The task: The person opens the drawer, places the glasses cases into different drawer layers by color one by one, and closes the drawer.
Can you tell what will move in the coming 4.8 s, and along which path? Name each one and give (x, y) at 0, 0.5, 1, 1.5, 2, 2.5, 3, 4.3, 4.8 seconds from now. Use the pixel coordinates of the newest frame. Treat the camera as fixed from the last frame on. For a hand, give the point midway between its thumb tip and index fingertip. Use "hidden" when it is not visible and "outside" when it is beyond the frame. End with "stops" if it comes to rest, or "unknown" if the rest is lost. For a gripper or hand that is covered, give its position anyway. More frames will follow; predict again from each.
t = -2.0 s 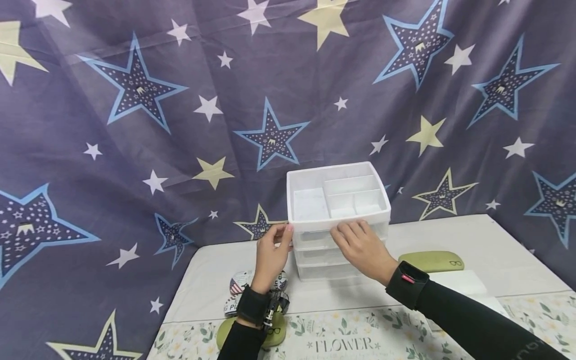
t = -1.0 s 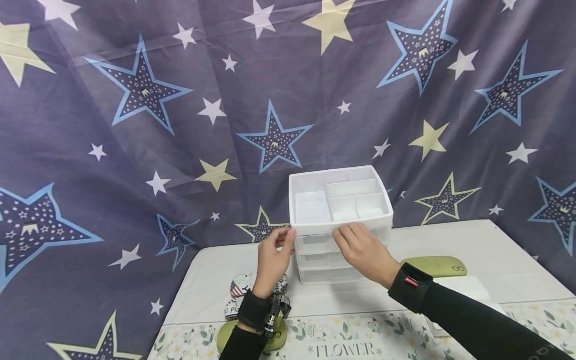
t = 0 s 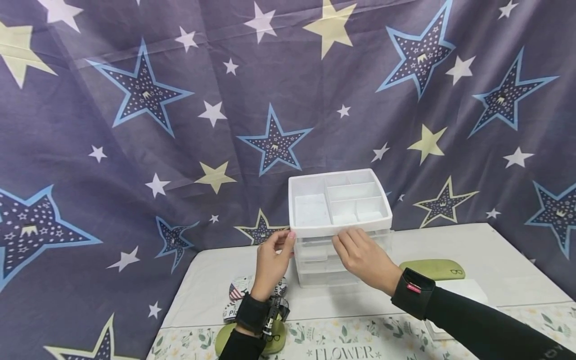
clear plastic drawer: (343, 244) (344, 246) (343, 248) (344, 250) (344, 253) (345, 256) (345, 259) (347, 264) (348, 266)
right hand: (328, 238) (329, 241) (332, 244) (332, 249) (334, 253) (334, 257) (336, 261) (336, 271) (337, 276)

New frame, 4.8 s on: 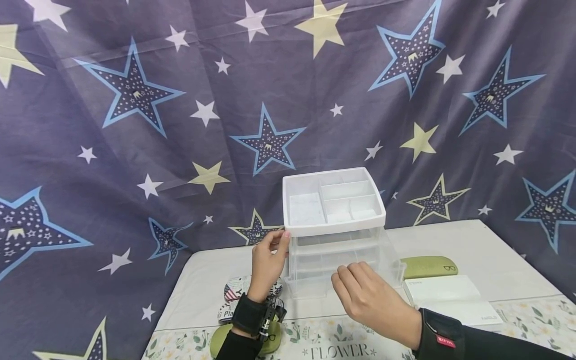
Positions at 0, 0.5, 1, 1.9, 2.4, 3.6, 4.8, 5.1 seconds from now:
right hand: (331, 275) (333, 276) (331, 290) (367, 328) (391, 331) (427, 317) (439, 321) (441, 311)

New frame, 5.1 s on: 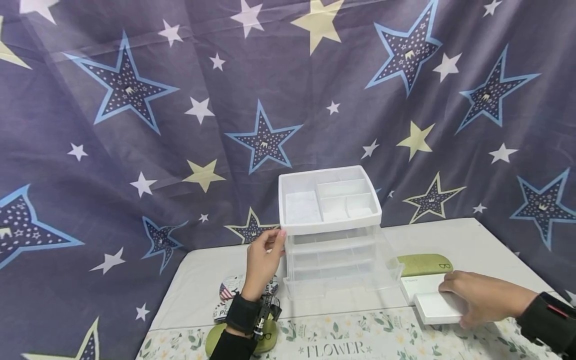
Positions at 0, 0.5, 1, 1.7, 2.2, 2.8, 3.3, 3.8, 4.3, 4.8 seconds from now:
white rectangular glasses case: (456, 305) (455, 277) (447, 239) (415, 211) (388, 213) (359, 227) (348, 243) (346, 251) (349, 256) (349, 260)
right hand: (436, 309) (436, 282) (430, 244) (397, 217) (372, 217) (348, 235) (337, 247) (335, 253) (337, 261) (337, 265)

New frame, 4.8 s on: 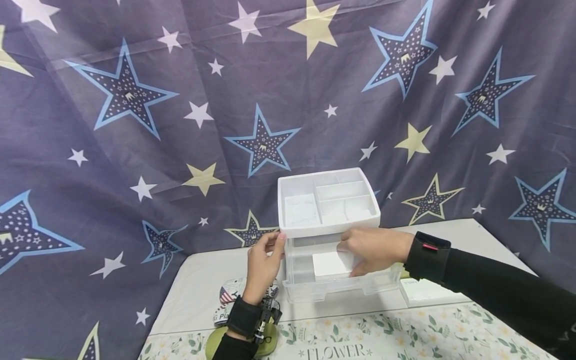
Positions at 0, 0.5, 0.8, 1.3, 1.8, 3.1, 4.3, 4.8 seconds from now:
white rectangular glasses case: (347, 262) (347, 263) (347, 262) (346, 258) (345, 250) stops
right hand: (336, 267) (348, 267) (355, 268) (353, 262) (350, 254) (361, 233) (411, 265) (408, 279)

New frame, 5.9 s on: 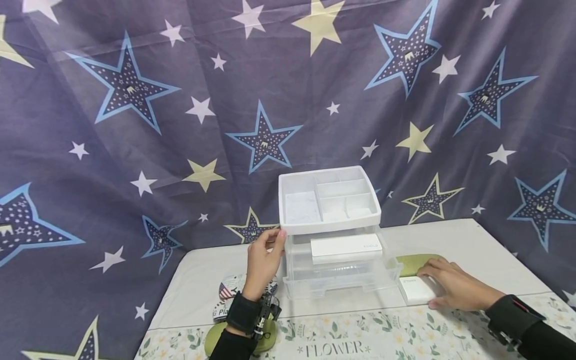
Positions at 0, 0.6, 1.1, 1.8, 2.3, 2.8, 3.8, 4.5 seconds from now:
white rectangular glasses case: (436, 288) (436, 293) (438, 285) (437, 247) (430, 221) (408, 214) (353, 228) (345, 249)
right hand: (408, 288) (410, 295) (414, 287) (416, 249) (412, 224) (389, 216) (338, 231) (328, 250)

